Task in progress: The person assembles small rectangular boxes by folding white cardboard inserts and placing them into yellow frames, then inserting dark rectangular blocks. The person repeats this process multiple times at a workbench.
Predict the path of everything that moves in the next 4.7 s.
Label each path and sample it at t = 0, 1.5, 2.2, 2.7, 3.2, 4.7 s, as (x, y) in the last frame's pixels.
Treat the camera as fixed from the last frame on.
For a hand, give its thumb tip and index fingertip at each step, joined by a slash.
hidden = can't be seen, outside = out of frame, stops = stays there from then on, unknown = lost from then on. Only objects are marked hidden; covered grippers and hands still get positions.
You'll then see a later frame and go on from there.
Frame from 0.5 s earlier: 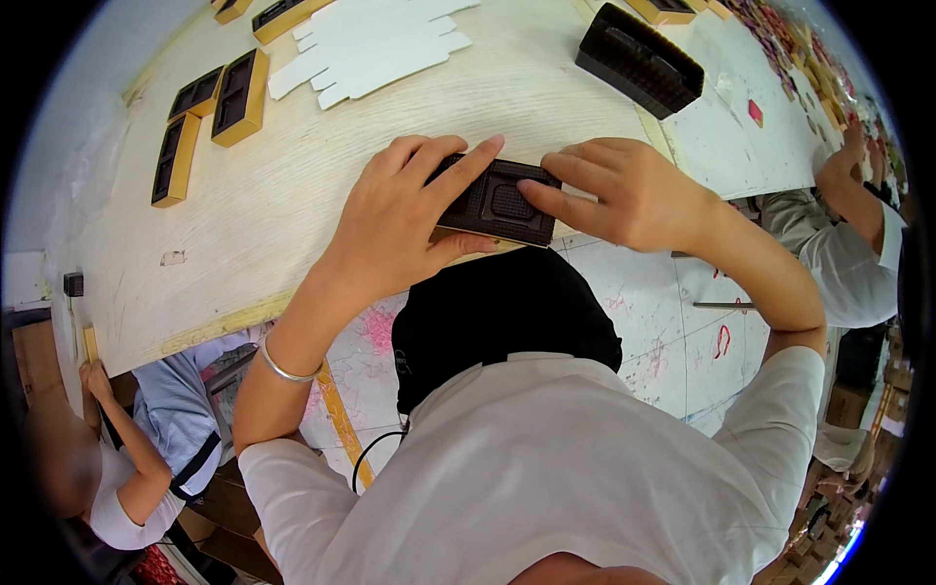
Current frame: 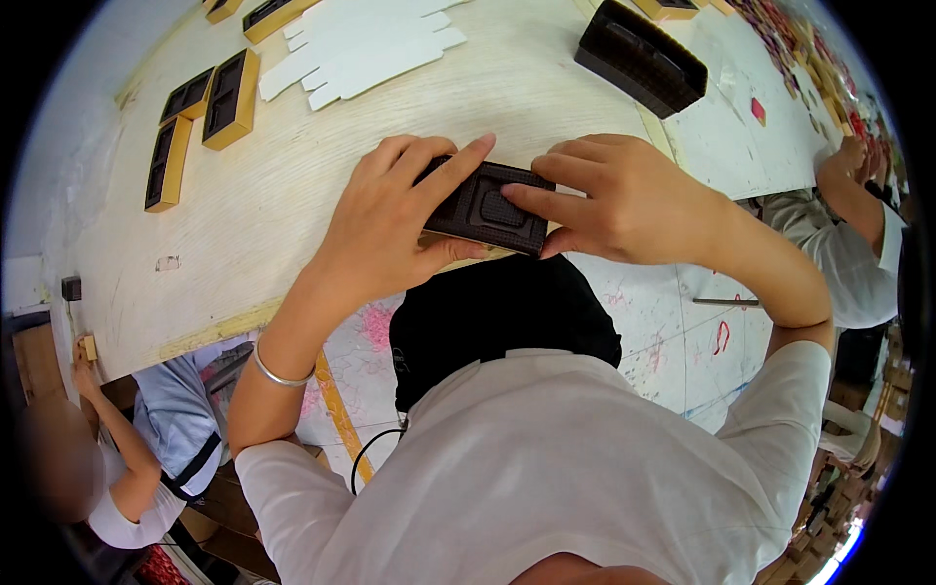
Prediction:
yellow box with dark insert: (484, 206) (506, 172) hidden hidden hidden hidden
white and gold cardboard box blank: (366, 47) (366, 47) (378, 14) (460, 184) (457, 170) (459, 209)
left hand: (481, 251)/(490, 145) (406, 162)/(390, 92) (337, 80)/(339, 71) (467, 258)/(452, 220) (464, 218)/(447, 219) (411, 196)/(438, 137)
right hand: (554, 247)/(521, 194) (593, 190)/(570, 125) (534, 167)/(522, 105) (519, 255)/(504, 223) (512, 221)/(512, 214) (443, 236)/(423, 228)

